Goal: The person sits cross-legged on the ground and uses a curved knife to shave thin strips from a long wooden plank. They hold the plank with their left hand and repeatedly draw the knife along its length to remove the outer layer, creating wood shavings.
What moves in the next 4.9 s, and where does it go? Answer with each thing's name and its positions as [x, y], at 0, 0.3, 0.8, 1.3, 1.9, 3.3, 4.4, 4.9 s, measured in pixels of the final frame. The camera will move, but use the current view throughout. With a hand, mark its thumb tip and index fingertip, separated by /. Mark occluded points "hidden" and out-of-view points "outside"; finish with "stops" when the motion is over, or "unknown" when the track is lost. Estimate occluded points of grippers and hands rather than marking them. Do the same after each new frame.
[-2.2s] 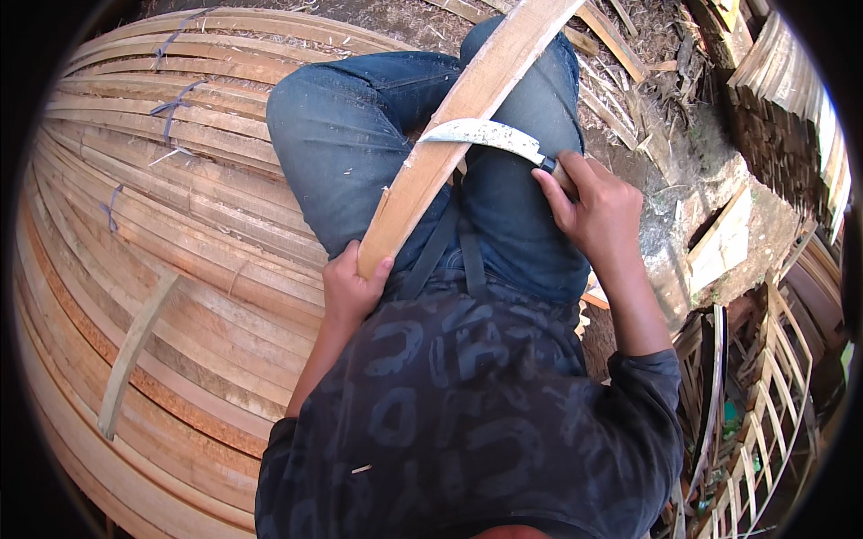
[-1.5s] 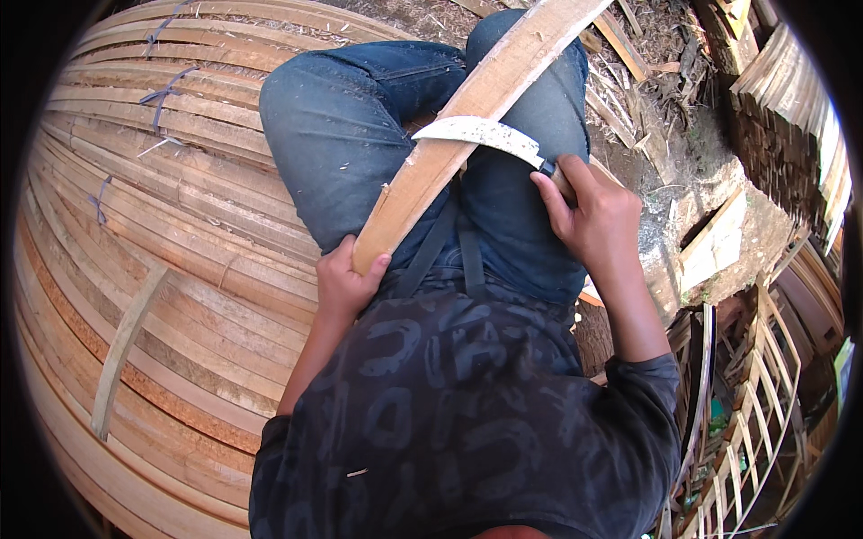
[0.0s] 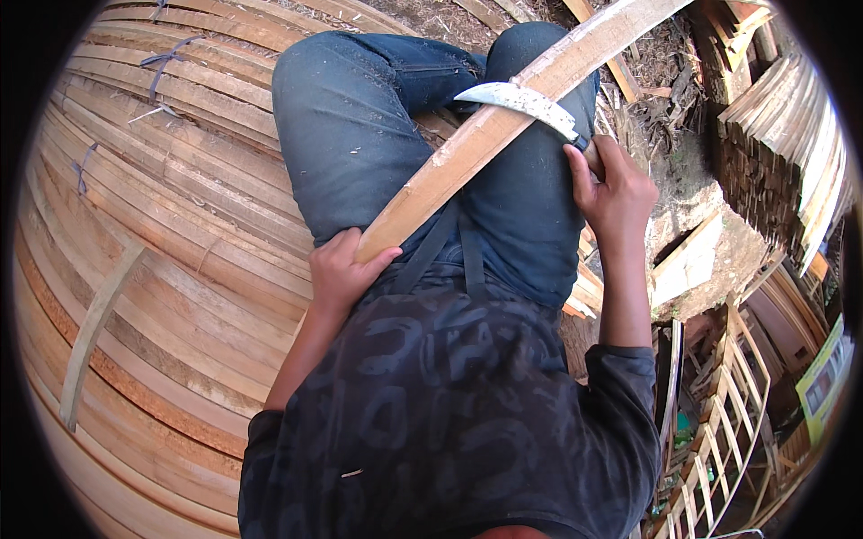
long wooden plank: [475, 144] [471, 140] [475, 130] [479, 123] [485, 130] [467, 131] [454, 144] [453, 142]
curved knife: [542, 109] [728, 125] [601, 58] [526, 92] [659, 107] [503, 157] [500, 144] [519, 130]
left hand: [399, 251]/[355, 255] [398, 248]/[356, 254] [397, 248]/[354, 253] [398, 245]/[355, 252] [382, 250]/[348, 265] [344, 242]/[336, 237] [353, 240]/[345, 234] [355, 243]/[347, 240]
right hand: [597, 137]/[616, 153] [713, 163]/[709, 179] [620, 97]/[641, 117] [585, 111]/[611, 128] [647, 131]/[635, 142] [530, 195]/[549, 176] [539, 182]/[557, 164] [550, 172]/[570, 154]

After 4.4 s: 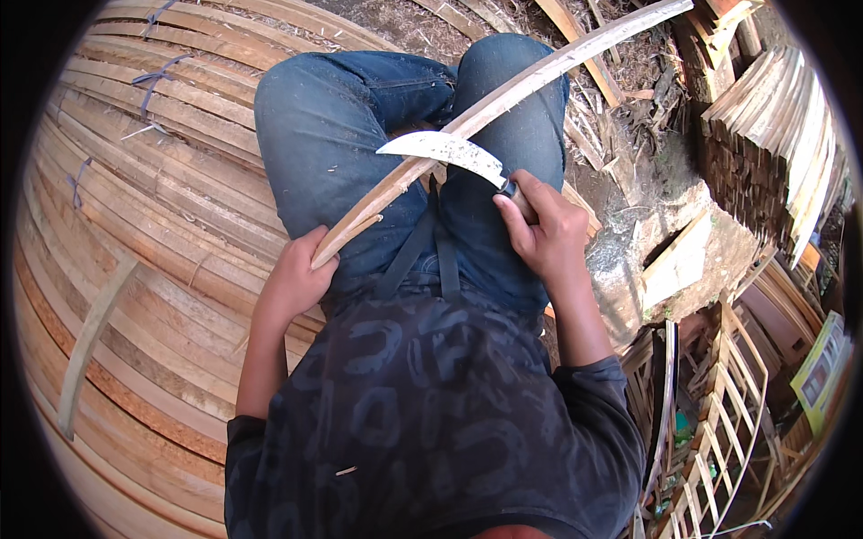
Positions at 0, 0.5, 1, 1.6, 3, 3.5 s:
long wooden plank: [429, 158] [428, 156] [430, 155] [437, 158] [408, 155] [418, 154]
curved knife: [471, 156] [489, 141] [493, 137] [522, 149] [486, 151] [507, 136]
left hand: [335, 255]/[327, 249] [336, 257]/[330, 255] [337, 255]/[331, 251] [344, 256]/[318, 251] [340, 238]/[312, 238] [368, 242]/[332, 244]
right hand: [510, 191]/[528, 172] [521, 181]/[540, 162] [524, 175]/[542, 156] [541, 195]/[556, 189] [512, 185]/[545, 189] [528, 179]/[560, 191]

